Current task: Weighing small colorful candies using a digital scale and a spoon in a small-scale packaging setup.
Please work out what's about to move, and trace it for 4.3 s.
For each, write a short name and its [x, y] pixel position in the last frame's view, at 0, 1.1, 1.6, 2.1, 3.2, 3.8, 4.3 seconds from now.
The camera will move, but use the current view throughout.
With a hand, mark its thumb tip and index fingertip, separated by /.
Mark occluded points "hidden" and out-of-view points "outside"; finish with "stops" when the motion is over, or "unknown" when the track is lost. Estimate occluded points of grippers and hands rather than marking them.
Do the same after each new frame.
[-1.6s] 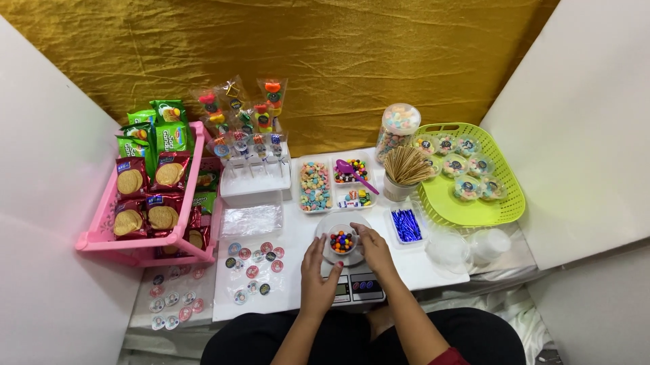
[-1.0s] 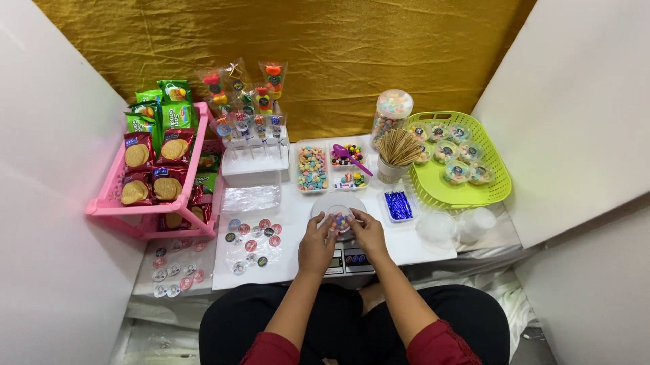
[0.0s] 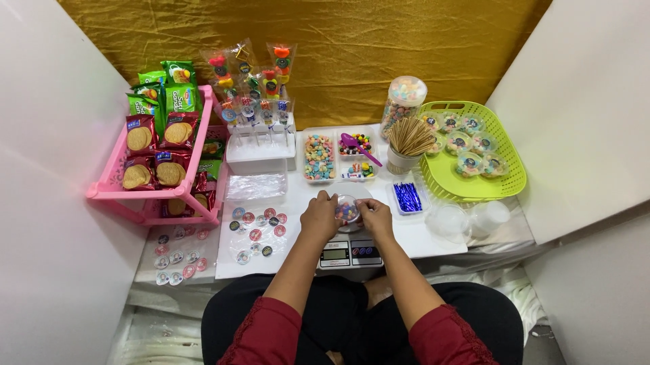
left hand: [340, 222]/[334, 197] [322, 229]/[313, 212] [318, 231]/[313, 213] [319, 232]/[315, 214] [323, 233]/[316, 215] [305, 221]/[293, 206] [236, 222]/[235, 218]
right hand: [359, 204]/[356, 206] [389, 219]/[381, 214] [354, 247]/[370, 208] [356, 247]/[371, 206] [355, 245]/[369, 208] [360, 232]/[369, 208] [359, 231]/[366, 209]

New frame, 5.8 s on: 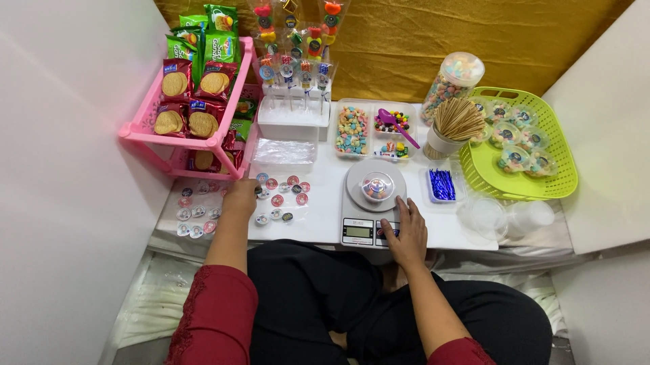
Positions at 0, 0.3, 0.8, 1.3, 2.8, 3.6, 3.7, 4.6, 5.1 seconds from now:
round black sticker: [287, 217] [287, 217] [287, 217] [287, 217] [296, 217] [296, 216] [295, 213] [286, 182] [318, 207]
clear sheet of round stickers: [278, 200] [278, 204] [278, 204] [281, 205] [286, 194] [284, 195] [285, 194] [289, 199] [323, 201]
left hand: [251, 196]/[258, 188] [252, 197]/[259, 188] [252, 197]/[259, 186] [270, 197]/[273, 193] [290, 214]/[296, 213] [293, 218]/[292, 216] [293, 218]/[292, 217] [286, 183]/[286, 182] [319, 206]/[319, 207]
right hand: [381, 219]/[397, 197] [381, 220]/[398, 197] [381, 221]/[398, 198] [380, 221]/[397, 198] [310, 238]/[299, 224] [308, 238]/[301, 226] [308, 238]/[302, 226] [312, 235]/[301, 226] [329, 237]/[323, 229]

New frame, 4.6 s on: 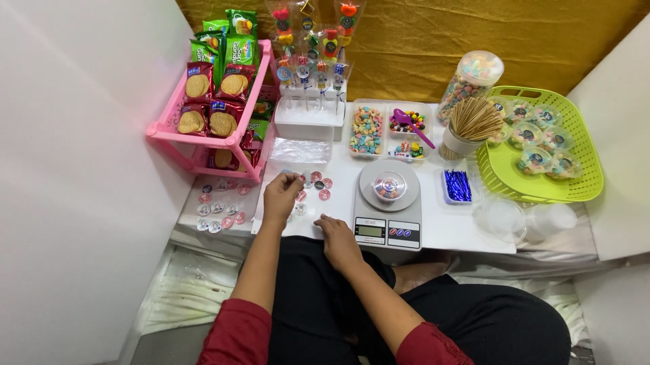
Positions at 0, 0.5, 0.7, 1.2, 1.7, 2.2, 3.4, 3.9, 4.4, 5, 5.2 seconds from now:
round black sticker: [302, 178] [331, 202] [328, 205] [343, 211] [359, 218] [379, 218] [376, 227] [387, 189] stops
clear sheet of round stickers: [304, 195] [336, 197] [336, 201] [301, 199] stops
left hand: [302, 180]/[302, 179] [333, 203]/[333, 204] [331, 206]/[331, 208] [321, 210]/[321, 210] [359, 221]/[360, 222] [371, 221]/[371, 220] [371, 229]/[371, 228] [380, 193]/[379, 192] [381, 192]/[379, 189] [380, 190]/[380, 189] [377, 188]/[382, 185]
right hand: [326, 231]/[315, 223] [343, 233]/[337, 226] [340, 240]/[335, 234] [404, 222]/[411, 207] [363, 229]/[368, 213] [381, 222]/[378, 220] [379, 229]/[381, 227] [392, 192]/[394, 192] [390, 190]/[391, 189] [392, 190]/[389, 187] [400, 190]/[390, 183]

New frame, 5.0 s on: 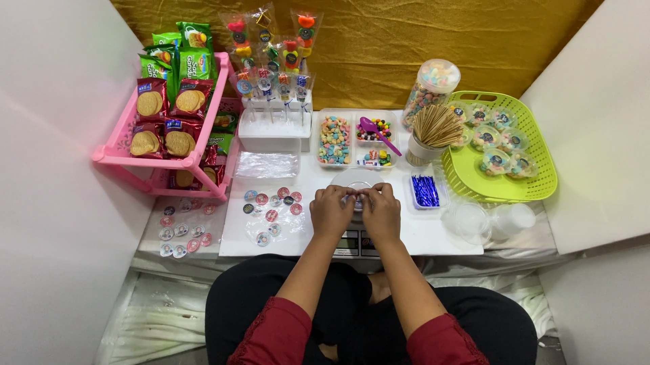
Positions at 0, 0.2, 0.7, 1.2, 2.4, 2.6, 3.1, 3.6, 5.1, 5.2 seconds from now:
clear lidded cup of colorful candies: [359, 201] [359, 201] [362, 202] [359, 200] [361, 197] [361, 199] [361, 198] [449, 177] [466, 158] [466, 158]
round black sticker: [359, 196] [361, 196] [363, 200] hidden [362, 196] [362, 198] [361, 198] [451, 176] [467, 157] [467, 157]
left hand: [353, 199]/[352, 197] [349, 198]/[354, 194] [354, 207]/[355, 201] [353, 206]/[353, 189] [339, 202]/[336, 180] [324, 201]/[323, 185] [315, 205]/[319, 193] stops
right hand: [364, 198]/[361, 195] [372, 199]/[362, 192] [375, 208]/[363, 199] [375, 204]/[359, 195] [379, 206]/[366, 200] [381, 206]/[366, 194] [373, 198]/[375, 190] [466, 173]/[464, 171] [506, 223]/[515, 204] [515, 219]/[520, 203]

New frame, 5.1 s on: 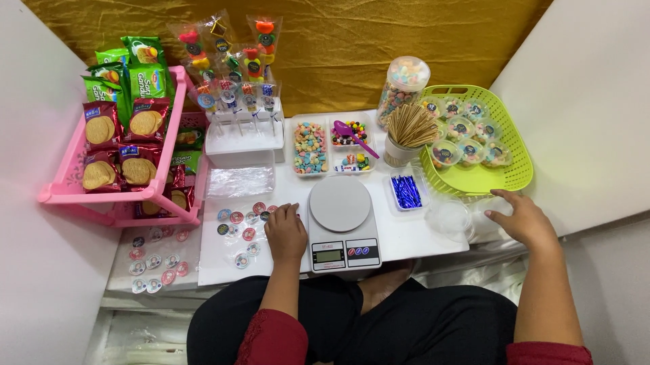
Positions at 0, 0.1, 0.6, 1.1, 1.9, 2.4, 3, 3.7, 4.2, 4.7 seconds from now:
empty clear cup with hinged lid: [496, 209] [495, 207] [507, 207] [373, 196] [341, 203] [343, 207] stops
purple plastic spoon: [351, 135] [351, 135] [351, 135] [351, 135] [351, 135] [351, 135] [351, 134] [346, 137] [337, 133] [344, 131]
left hand: [297, 218]/[296, 206] [296, 219]/[296, 206] [298, 220]/[296, 207] [304, 213]/[298, 205] [315, 229]/[298, 197] [308, 217]/[287, 194] [311, 217]/[301, 195] [310, 219]/[294, 194] stops
right hand: [488, 215]/[495, 195] [497, 210]/[500, 193] [503, 203]/[522, 187] [372, 218]/[387, 177] [337, 214]/[349, 215] [375, 181]/[374, 174] [370, 158]/[373, 154] [358, 137]/[360, 132] [344, 137]/[340, 131] [355, 134]/[348, 130]

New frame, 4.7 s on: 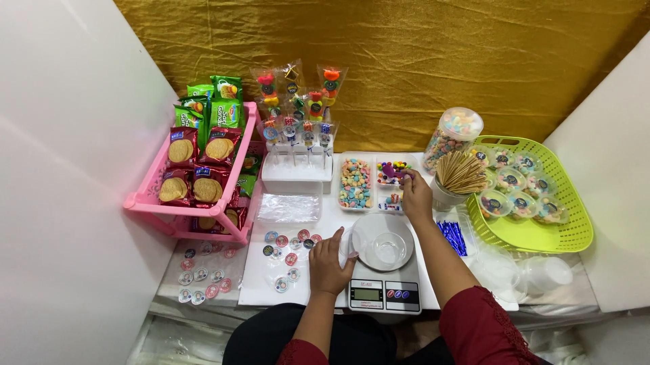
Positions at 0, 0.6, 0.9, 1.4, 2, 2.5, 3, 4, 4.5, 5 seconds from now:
purple plastic spoon: [397, 173] [405, 173] [398, 177] [402, 178] [399, 181] [397, 180] [398, 180] [418, 253] [415, 184] [399, 173]
right hand: [408, 177]/[400, 172] [419, 171]/[413, 169] [411, 180]/[404, 177] [421, 182]/[415, 178] [426, 188]/[422, 182] [423, 186]/[419, 180] [429, 194]/[426, 187] [454, 261]/[441, 256] [433, 189]/[426, 184] [420, 177]/[415, 171]

